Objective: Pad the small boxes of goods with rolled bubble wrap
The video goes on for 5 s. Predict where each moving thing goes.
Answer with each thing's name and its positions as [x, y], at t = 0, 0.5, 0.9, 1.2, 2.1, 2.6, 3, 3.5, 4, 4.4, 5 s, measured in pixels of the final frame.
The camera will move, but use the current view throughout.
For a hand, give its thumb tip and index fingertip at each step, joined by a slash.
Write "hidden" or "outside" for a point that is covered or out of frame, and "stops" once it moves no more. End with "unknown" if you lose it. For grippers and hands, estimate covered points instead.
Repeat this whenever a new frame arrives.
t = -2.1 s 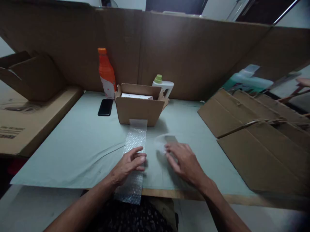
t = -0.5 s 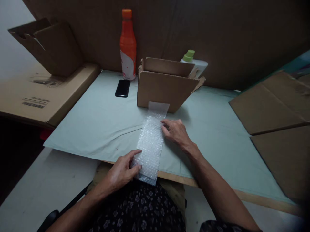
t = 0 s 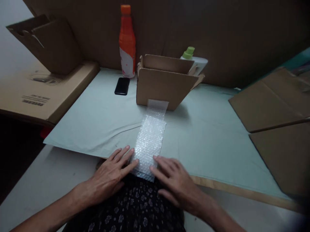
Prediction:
long bubble wrap strip: [152, 135] [152, 128] [153, 125] [150, 126] [149, 117] [154, 135] [184, 124] [210, 69] [185, 92] [184, 95] [188, 90]
short bubble wrap strip: [149, 147] [152, 141] [152, 139] [151, 142] [149, 124] [153, 138] [181, 127] [209, 71] [185, 93] [184, 95] [188, 90]
small cardboard box with white carton: [166, 84] [166, 84] [166, 84] [166, 84] [166, 84] [166, 84] [166, 84] [164, 97] [162, 97] stops
left hand: [118, 175]/[138, 161] [139, 152]/[143, 140] [142, 155]/[146, 144] [141, 147]/[145, 138] [137, 128]/[128, 120] [149, 137]/[139, 125] [155, 88]/[159, 61] [148, 101]/[154, 104] [144, 104]/[151, 107] [145, 103]/[151, 107] [140, 110]/[142, 87]
right hand: [162, 180]/[151, 167] [167, 159]/[167, 147] [157, 157]/[150, 154] [159, 154]/[156, 145] [156, 131]/[152, 124] [165, 142]/[160, 131] [190, 128]/[186, 122] [220, 58]/[210, 60] [185, 89]/[180, 87] [183, 95]/[177, 95] [207, 80]/[201, 76]

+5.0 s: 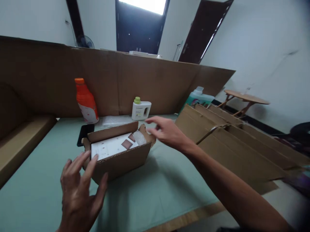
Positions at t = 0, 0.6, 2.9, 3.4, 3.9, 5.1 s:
small cardboard box with white carton: [118, 153] [138, 154] hidden hidden hidden [187, 125]
small cardboard box with red and white packet: outside outside outside outside outside [112, 143]
wide bubble wrap sheet: [115, 121] [115, 121] [115, 121] [115, 121] [115, 121] [123, 117]
left hand: [101, 173]/[96, 154] [118, 174]/[111, 160] [84, 167]/[82, 158] outside outside [87, 162]/[87, 154]
right hand: [148, 130]/[144, 125] [153, 162]/[154, 158] unknown

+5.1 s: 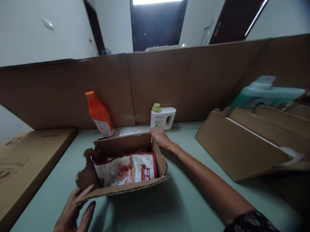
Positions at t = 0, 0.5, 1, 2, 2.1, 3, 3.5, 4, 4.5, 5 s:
small cardboard box with red and white packet: [124, 171] [120, 167] [119, 180] [139, 162] [137, 149] stops
wide bubble wrap sheet: [138, 131] [179, 158] [190, 165] [190, 165] [190, 165] [166, 227] outside outside outside outside
left hand: [90, 202]/[92, 188] [100, 197]/[81, 177] unknown
right hand: [151, 137]/[148, 136] [187, 169]/[181, 158] [157, 205]/[152, 170] [165, 184]/[160, 165] [162, 172]/[158, 157] outside outside outside outside outside

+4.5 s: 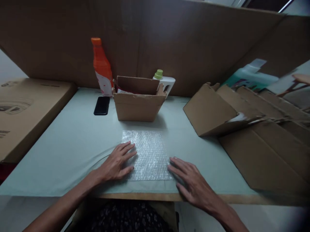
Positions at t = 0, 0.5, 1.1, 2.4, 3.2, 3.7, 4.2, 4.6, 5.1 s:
wide bubble wrap sheet: [146, 155] [143, 158] [141, 152] [131, 151] [129, 148] [127, 148] [132, 154] [133, 165] [164, 135]
left hand: [132, 168]/[137, 154] [126, 164]/[131, 158] [122, 149]/[120, 140] [118, 174]/[119, 150] [121, 160]/[122, 145] [122, 164]/[124, 151] [124, 154]/[124, 144] [126, 166]/[123, 147] [127, 101]/[132, 95]
right hand: [179, 177]/[167, 166] [165, 168]/[162, 154] [156, 148]/[157, 139] [139, 165]/[134, 158] [140, 159]/[138, 149] [136, 164]/[129, 159] [135, 159]/[138, 147] [139, 169]/[137, 155] [173, 135]/[174, 131]

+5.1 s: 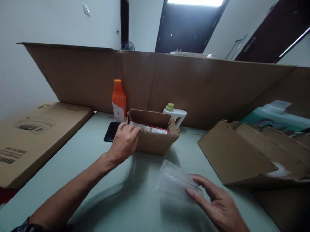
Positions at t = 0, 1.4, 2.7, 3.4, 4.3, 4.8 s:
small cardboard box with red and white packet: [152, 133] [151, 133] outside outside stops
wide bubble wrap sheet: [177, 184] hidden hidden hidden hidden [197, 126]
left hand: [137, 137]/[142, 131] [136, 143]/[131, 129] outside/[255, 225] outside outside outside
right hand: [189, 187]/[188, 181] [166, 145]/[167, 139] outside unknown

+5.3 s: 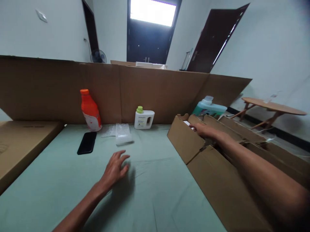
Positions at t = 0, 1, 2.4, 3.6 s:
long bubble wrap strip: hidden [163, 112] [132, 129] [132, 129]
short bubble wrap strip: hidden [163, 113] [132, 129] [132, 129]
wide bubble wrap sheet: [124, 135] [120, 133] [132, 142] [130, 149]
left hand: [126, 165]/[129, 158] [126, 144]/[124, 135] [148, 157]/[150, 147] [132, 154]/[128, 146]
right hand: [187, 121]/[189, 124] [189, 107]/[189, 108] [256, 169]/[243, 165] [219, 115]/[224, 120]

